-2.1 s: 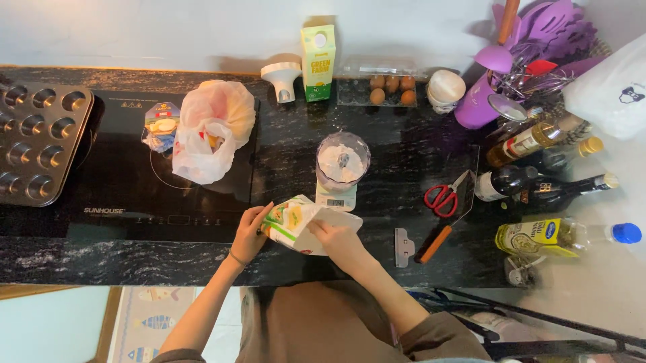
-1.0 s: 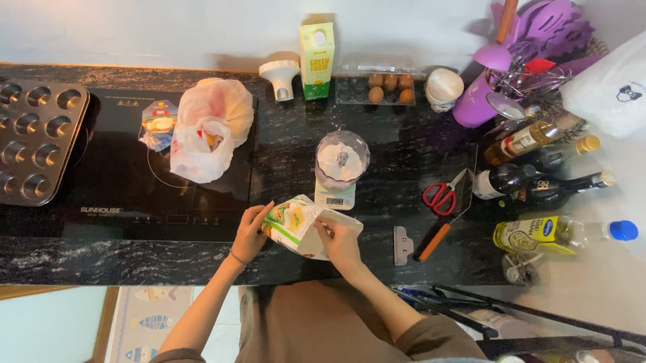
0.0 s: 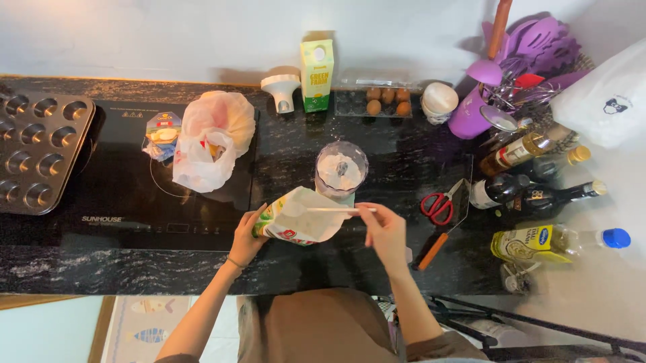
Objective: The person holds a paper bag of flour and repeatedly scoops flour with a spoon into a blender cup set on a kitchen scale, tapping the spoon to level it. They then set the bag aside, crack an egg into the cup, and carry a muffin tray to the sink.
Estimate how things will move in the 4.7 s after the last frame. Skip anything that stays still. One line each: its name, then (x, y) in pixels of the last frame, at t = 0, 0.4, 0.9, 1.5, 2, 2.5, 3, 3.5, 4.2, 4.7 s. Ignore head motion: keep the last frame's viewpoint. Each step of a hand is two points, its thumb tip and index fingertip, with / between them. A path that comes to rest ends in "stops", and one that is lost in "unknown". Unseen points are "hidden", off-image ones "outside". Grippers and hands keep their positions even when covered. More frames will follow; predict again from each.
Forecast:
white and green flour bag: (297, 217) (294, 216) (294, 219) (297, 231) (296, 231) (288, 241) (285, 246) (287, 240) (283, 222) (255, 192)
long white plastic spoon: (333, 210) (373, 186) (375, 186) (323, 220) (325, 214) hidden hidden hidden hidden hidden
left hand: (273, 235)/(266, 204) (273, 235)/(263, 205) (272, 238)/(263, 208) (268, 238)/(266, 210) (259, 241)/(262, 212) (242, 246)/(248, 214) (260, 252)/(255, 221) (265, 257)/(262, 231) (277, 267)/(273, 268) (283, 230)/(290, 225)
right hand: (364, 209)/(357, 206) (406, 197)/(399, 190) (401, 198)/(398, 189) (335, 233)/(334, 224) (342, 215)/(341, 209) (338, 216)/(337, 210) (320, 252)/(315, 242) (325, 245)/(318, 235) (321, 222)/(319, 216) (283, 181)/(283, 179)

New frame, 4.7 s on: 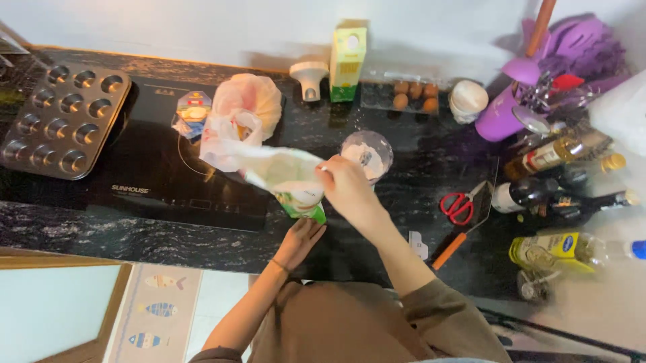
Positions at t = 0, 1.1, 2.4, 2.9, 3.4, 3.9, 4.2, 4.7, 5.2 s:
white and green flour bag: (289, 179) (290, 157) (309, 230) (311, 221) (317, 217) (315, 199) (315, 196) (313, 193) (310, 191)
long white plastic spoon: hidden hidden hidden hidden hidden (356, 198) (366, 196) (369, 191) (370, 187)
left hand: (309, 221)/(316, 217) (306, 182)/(308, 181) (292, 234)/(293, 202) (275, 219)/(279, 202) (272, 222)/(279, 205) (275, 220)/(276, 199) stops
right hand: (319, 172)/(319, 170) (332, 148)/(331, 145) (339, 217)/(336, 210) (345, 212)/(348, 205) (347, 210)/(364, 185) (377, 199)/(376, 199) (392, 198)/(389, 200) (396, 196)/(397, 197) (409, 191)/(405, 193)

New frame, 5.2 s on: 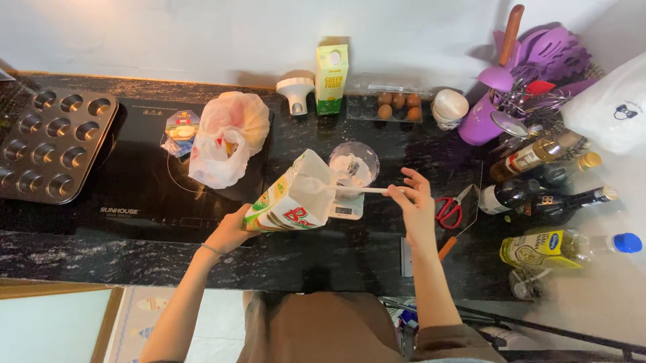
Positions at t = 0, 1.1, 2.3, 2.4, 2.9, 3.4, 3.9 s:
white and green flour bag: (296, 198) (293, 196) (297, 218) (300, 217) (303, 201) (297, 196) (297, 197)
long white plastic spoon: (353, 189) (394, 160) hidden hidden (341, 198) (393, 171) (394, 174)
right hand: (390, 189)/(386, 191) (421, 177)/(425, 178) (321, 216)/(323, 218) (324, 216)/(325, 216) (363, 199)/(365, 198) (431, 183)/(428, 183) (412, 186)/(417, 184)

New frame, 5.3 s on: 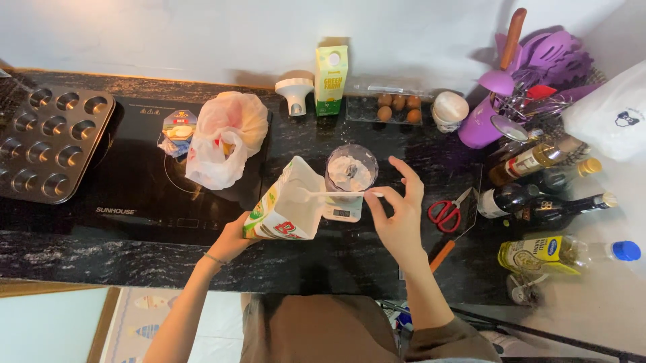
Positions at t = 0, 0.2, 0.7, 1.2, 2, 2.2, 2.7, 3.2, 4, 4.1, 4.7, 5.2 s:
white and green flour bag: (288, 205) (289, 209) (286, 211) (288, 212) (291, 207) (290, 203) (290, 206) (284, 188) stops
long white plastic spoon: (334, 194) hidden hidden hidden (439, 117) (466, 120) (466, 123) stops
clear blender cup: (351, 170) (351, 170) (351, 170) (351, 170) (351, 170) (351, 170) (351, 170) (351, 170) (351, 170) (351, 170) (364, 168) (360, 159)
pale green kitchen scale: (342, 209) (342, 209) (342, 209) (342, 209) (342, 209) (342, 209) (342, 209) (342, 209) (342, 209) (342, 209) (342, 209) (367, 187)
left hand: (264, 237)/(261, 216) (265, 237)/(263, 217) (264, 240)/(262, 221) (266, 239)/(264, 221) (266, 238)/(265, 217) (268, 235)/(267, 216) (275, 232)/(271, 211) (271, 217)/(248, 191) (403, 174)/(422, 138) (391, 162)/(409, 132) (373, 195)/(366, 135) (371, 177)/(353, 114)
right hand: (367, 195)/(370, 194) (329, 205)/(332, 202) (324, 207)/(326, 203) (322, 210)/(326, 201) (480, 144)/(474, 142) (488, 143)/(483, 144) (481, 134)/(460, 141) (413, 153)/(401, 132) (413, 137)/(390, 120) (419, 142)/(372, 125) (392, 193)/(402, 184) (331, 199)/(377, 177)

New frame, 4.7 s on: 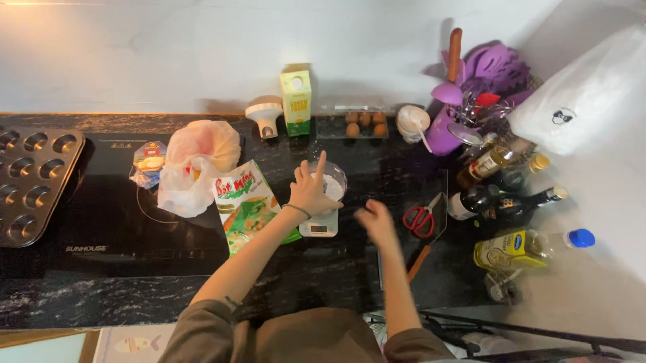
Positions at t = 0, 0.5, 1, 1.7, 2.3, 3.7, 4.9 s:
white and green flour bag: (250, 207) (250, 207) (250, 207) (250, 207) (234, 229) (457, 201) (422, 201)
clear blender cup: (327, 186) (326, 177) (339, 205) (323, 227) stops
pale green kitchen scale: (319, 224) (330, 204) (466, 246) (455, 283) (436, 286) stops
left hand: (340, 211)/(326, 154) (334, 193)/(310, 134) (344, 216)/(325, 165) (227, 199)/(204, 186) (223, 243)/(213, 232) (357, 171)/(359, 144) (273, 212)/(271, 195)
right hand: (359, 208)/(369, 198) (302, 220)/(343, 194) (433, 240)/(487, 255) (434, 262)/(470, 265) (234, 197)/(255, 185) (435, 195)/(454, 205) (386, 208)/(398, 201)

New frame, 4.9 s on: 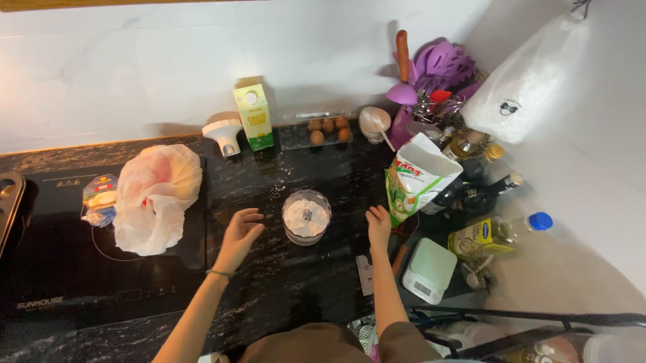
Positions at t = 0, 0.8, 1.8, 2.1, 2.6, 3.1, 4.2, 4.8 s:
clear blender cup: (306, 217) (306, 217) (278, 226) (273, 233) (256, 248) stops
brown egg: (344, 134) (336, 170) (321, 206) (313, 207) (289, 207) (291, 209) (286, 215) (283, 201)
left hand: (260, 226)/(257, 210) (225, 277)/(218, 260) (305, 250)/(275, 199) (302, 243)/(279, 199) (293, 219)/(292, 195) (299, 224)/(292, 200) (279, 230)/(282, 221) (272, 227)/(270, 200)
right hand: (369, 211)/(379, 204) (327, 170)/(340, 167) (318, 212)/(323, 196) (317, 208)/(316, 197) (298, 213)/(294, 201) (295, 215)/(295, 203) (293, 224)/(288, 202) (296, 215)/(285, 187)

